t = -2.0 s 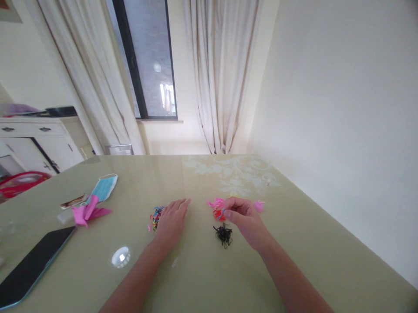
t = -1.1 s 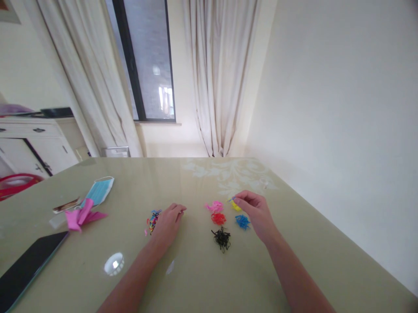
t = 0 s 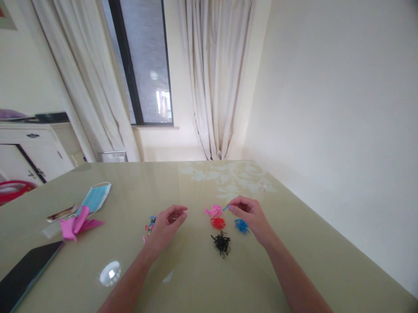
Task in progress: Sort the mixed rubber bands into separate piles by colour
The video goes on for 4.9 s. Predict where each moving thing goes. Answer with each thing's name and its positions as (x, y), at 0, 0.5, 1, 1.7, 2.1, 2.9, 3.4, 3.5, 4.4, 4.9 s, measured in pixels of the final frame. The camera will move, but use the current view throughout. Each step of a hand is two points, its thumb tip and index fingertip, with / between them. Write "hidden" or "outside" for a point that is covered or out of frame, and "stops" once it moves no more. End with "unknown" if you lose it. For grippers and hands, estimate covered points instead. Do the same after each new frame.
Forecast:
pink rubber band: hidden hidden hidden (207, 225) (208, 220) (224, 207) (223, 206) (222, 205) hidden hidden
yellow rubber band: hidden hidden hidden hidden hidden hidden hidden (185, 210) (203, 220) (207, 223)
left hand: (187, 213)/(187, 210) (186, 217)/(192, 216) (189, 218)/(193, 217) (208, 226)/(206, 226) (200, 219)/(201, 220) (179, 213)/(181, 215) (182, 212)/(185, 215) (181, 211)/(183, 213) (202, 219)/(204, 223) (205, 224)/(208, 226)
right hand: (228, 206)/(228, 208) (230, 204)/(231, 207) (240, 213)/(241, 217) (205, 225)/(208, 227) (209, 220)/(213, 225) (225, 205)/(227, 211) (225, 204)/(226, 210) (225, 204)/(226, 210) (205, 219)/(206, 223) (207, 223)/(207, 223)

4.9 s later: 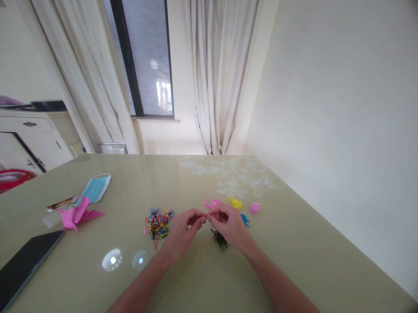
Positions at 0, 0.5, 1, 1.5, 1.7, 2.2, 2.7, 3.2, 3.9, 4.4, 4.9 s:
yellow rubber band: (207, 217) (226, 201) hidden hidden hidden hidden hidden hidden hidden hidden hidden
black rubber band: hidden hidden hidden (194, 210) (203, 215) (218, 208) hidden hidden hidden hidden hidden
yellow rubber band: hidden hidden hidden hidden hidden hidden hidden (204, 219) (219, 208) (234, 202) hidden
left hand: (205, 218)/(208, 221) (171, 213)/(172, 211) (173, 212)/(175, 215) (193, 209)/(193, 206) (202, 216)/(201, 213) (177, 214)/(180, 214) (183, 207)/(185, 210) (206, 219)/(202, 217) (182, 212)/(185, 212) (175, 215)/(179, 217) (196, 213)/(195, 213)
right hand: (208, 218)/(207, 218) (230, 199)/(228, 202) (238, 195)/(238, 198) (215, 206)/(213, 206) (204, 215)/(203, 217) (223, 204)/(223, 211) (222, 232)/(225, 234) (204, 218)/(205, 222) (220, 208)/(221, 213) (234, 201)/(234, 205) (221, 202)/(219, 206)

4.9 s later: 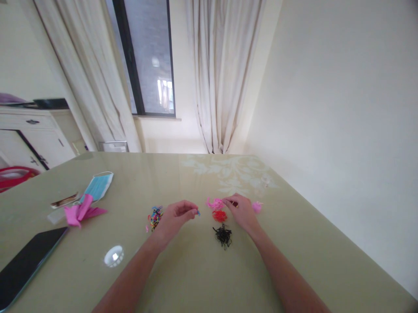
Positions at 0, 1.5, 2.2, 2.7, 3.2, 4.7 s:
pink rubber band: hidden hidden (213, 213) (230, 200) (219, 201) hidden
blue rubber band: hidden hidden hidden hidden (176, 208) (204, 219)
left hand: (198, 211)/(197, 211) (173, 203)/(171, 208) (201, 211)/(201, 218) (179, 211)/(179, 213) (172, 208)/(173, 214) (201, 219)/(203, 222)
right hand: (223, 201)/(221, 204) (228, 202)/(225, 205) (216, 211)/(215, 212) (232, 198)/(230, 202) (221, 199)/(220, 203) (204, 210)/(204, 216)

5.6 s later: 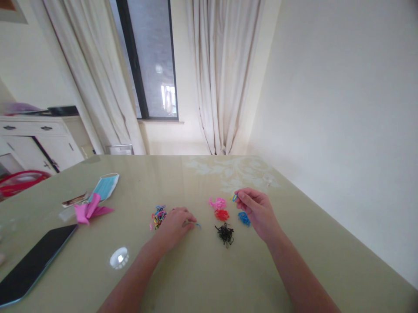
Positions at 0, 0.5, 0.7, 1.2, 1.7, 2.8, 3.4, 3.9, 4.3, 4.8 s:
blue rubber band: (198, 225) (198, 224) (205, 216) (218, 208) hidden hidden hidden hidden hidden hidden
pink rubber band: hidden hidden hidden hidden hidden hidden hidden (207, 217) (235, 198) (222, 198)
left hand: (193, 224)/(196, 223) (196, 222)/(198, 226) (201, 216)/(202, 219) (198, 211)/(196, 210) (176, 211)/(177, 215) (182, 204)/(181, 206) (186, 206)/(186, 209) (206, 217)/(206, 216) (180, 212)/(181, 211) (178, 209)/(182, 211)
right hand: (239, 193)/(236, 195) (245, 207)/(250, 215) (232, 206)/(232, 212) (218, 206)/(220, 214) (238, 206)/(242, 213) (212, 213)/(216, 219) (209, 216)/(209, 219) (208, 216)/(210, 220) (237, 195)/(237, 201) (223, 195)/(223, 200)

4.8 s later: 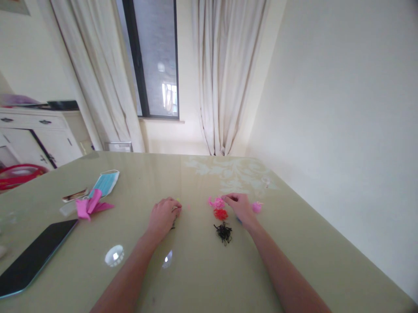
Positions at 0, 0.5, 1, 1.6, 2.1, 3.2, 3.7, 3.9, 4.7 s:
yellow rubber band: hidden hidden (200, 213) (237, 195) (238, 193) hidden hidden hidden hidden
black rubber band: hidden hidden hidden hidden hidden (208, 212) (232, 193) (235, 193) hidden
left hand: (178, 207)/(182, 209) (182, 206)/(185, 202) (200, 212)/(199, 210) (185, 213)/(188, 210) (186, 208)/(188, 211) (209, 213)/(206, 212) (177, 191)/(179, 197) (182, 200)/(178, 206) (181, 210)/(180, 215)
right hand: (223, 195)/(222, 200) (224, 198)/(223, 203) (208, 209)/(208, 210) (239, 192)/(238, 196) (242, 191)/(240, 194) (209, 209)/(211, 214) (235, 194)/(233, 199) (239, 194)/(238, 199) (223, 218)/(229, 224)

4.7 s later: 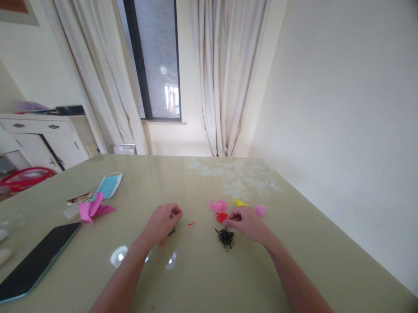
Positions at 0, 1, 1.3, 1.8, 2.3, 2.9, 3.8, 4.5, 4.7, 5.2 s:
red rubber band: (191, 223) (191, 223) (192, 224) (206, 216) (222, 212) hidden hidden hidden hidden hidden
black rubber band: hidden (245, 201) (244, 200) (225, 257) stops
pink rubber band: hidden hidden hidden hidden hidden hidden (210, 218) (218, 202) hidden hidden
left hand: (181, 214)/(181, 218) (190, 217)/(190, 218) (190, 222)/(190, 226) (206, 218)/(204, 218) (200, 212)/(201, 213) (188, 212)/(189, 214) (210, 220)/(207, 218) (178, 210)/(182, 212) (185, 207)/(189, 210) (204, 213)/(201, 214)
right hand: (225, 222)/(231, 228) (245, 203)/(246, 205) (246, 202)/(245, 204) (224, 226)/(225, 231) (223, 211)/(222, 215) (225, 207)/(225, 211) (210, 217)/(211, 220) (220, 201)/(219, 204) (221, 202)/(218, 206) (203, 213)/(202, 215)

